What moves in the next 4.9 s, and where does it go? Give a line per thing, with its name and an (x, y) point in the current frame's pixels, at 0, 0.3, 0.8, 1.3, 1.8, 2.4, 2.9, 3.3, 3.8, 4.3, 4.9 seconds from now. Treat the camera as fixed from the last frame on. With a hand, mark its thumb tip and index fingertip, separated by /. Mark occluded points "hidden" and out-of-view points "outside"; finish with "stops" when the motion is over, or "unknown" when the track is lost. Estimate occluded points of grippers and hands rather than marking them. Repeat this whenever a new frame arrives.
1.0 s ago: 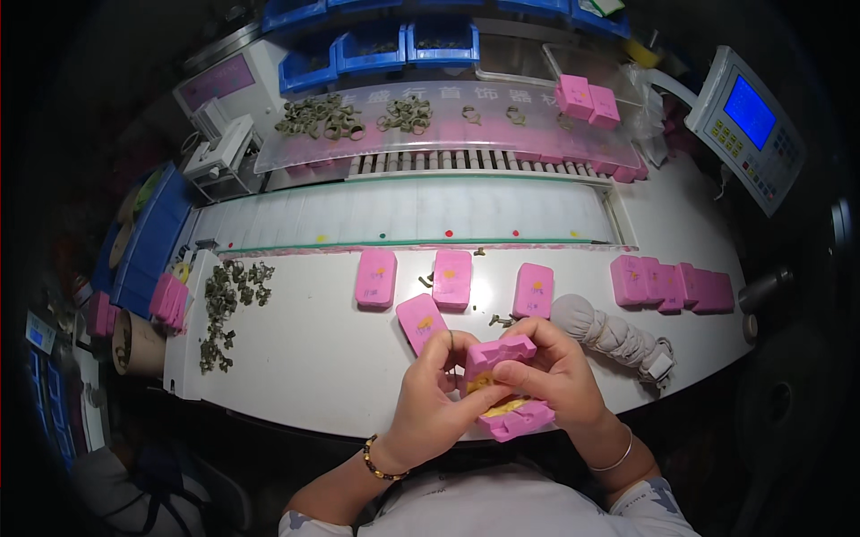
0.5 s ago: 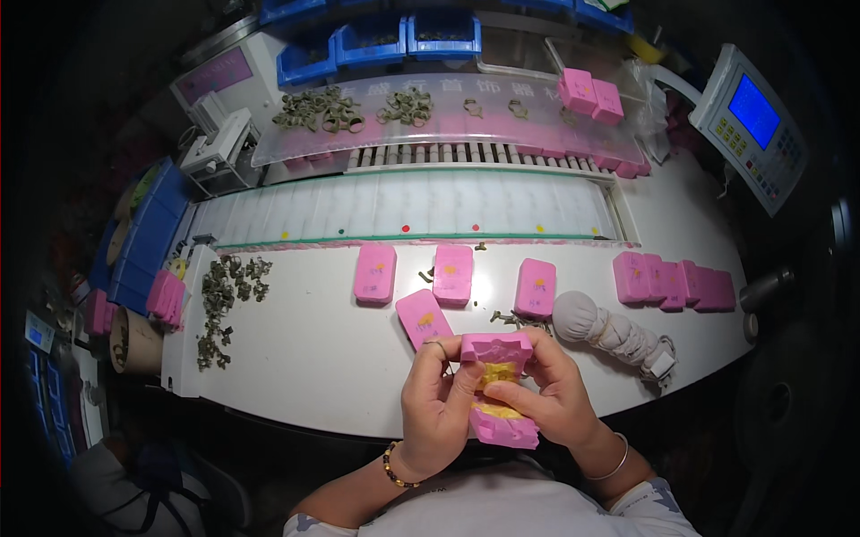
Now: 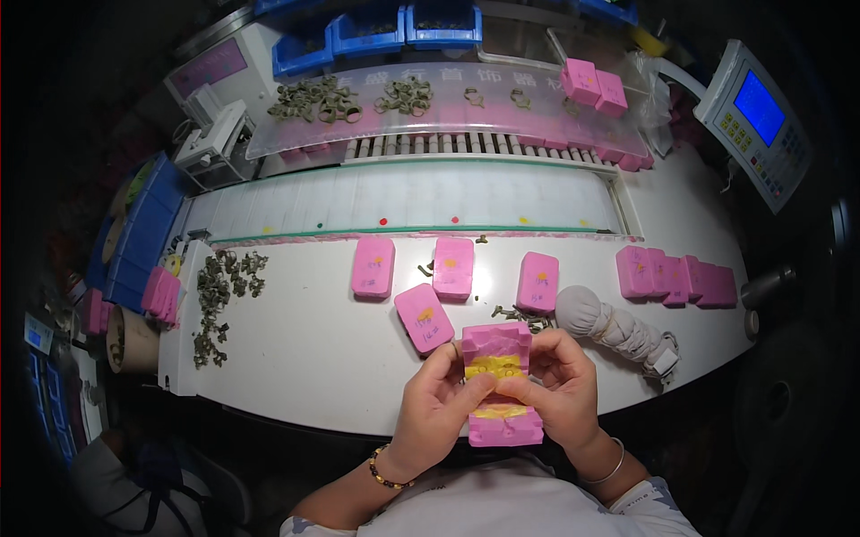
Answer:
pink rubber mold with yellow core: (500, 384) (489, 386) (498, 391) (504, 391) (473, 373) (475, 377) (497, 384) (518, 379) (508, 341) (295, 193) (281, 146)
left hand: (480, 374)/(481, 343) (475, 383)/(469, 342) (479, 390)/(480, 351) (476, 391)/(476, 356) (445, 380)/(449, 343) (472, 387)/(454, 352) (489, 396)/(512, 331) (468, 373)/(478, 348) (441, 351)/(404, 316) (328, 213)/(307, 202) (366, 221)/(340, 185)
right hand: (500, 386)/(512, 347) (501, 396)/(505, 357) (506, 387)/(503, 350) (499, 390)/(499, 361) (510, 381)/(498, 343) (489, 396)/(495, 359) (522, 373)/(514, 347) (523, 384)/(540, 341) (509, 339)/(523, 304) (547, 295)/(560, 234) (536, 320)/(540, 251)

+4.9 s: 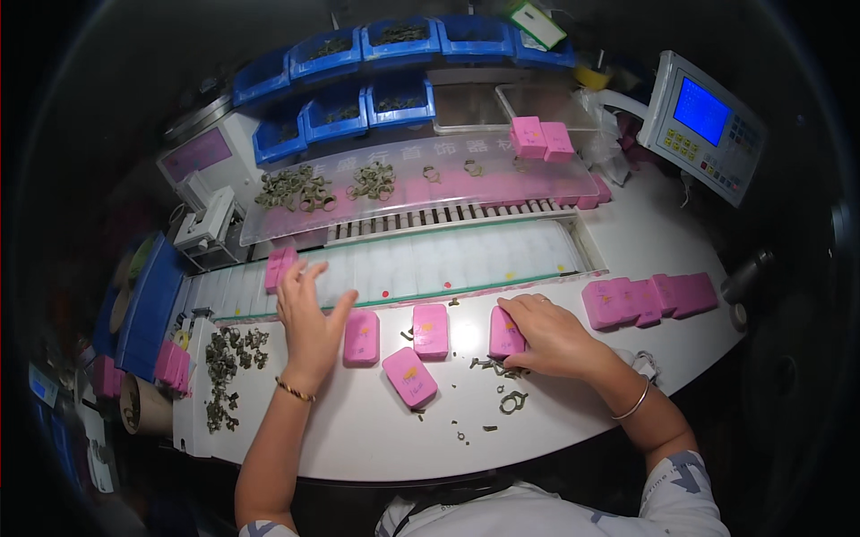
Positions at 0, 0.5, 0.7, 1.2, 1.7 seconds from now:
pink rubber mold: (586, 199) (586, 199) (578, 196) (573, 194) (572, 248)
left hand: (345, 299)/(319, 269) (424, 426)/(413, 394) (400, 448)/(391, 428) (396, 454)/(391, 441) (395, 453)/(391, 441)
right hand: (509, 365)/(504, 303) (565, 248)/(573, 205) (575, 223)/(585, 182) (549, 217)/(552, 182) (571, 276)/(575, 220)

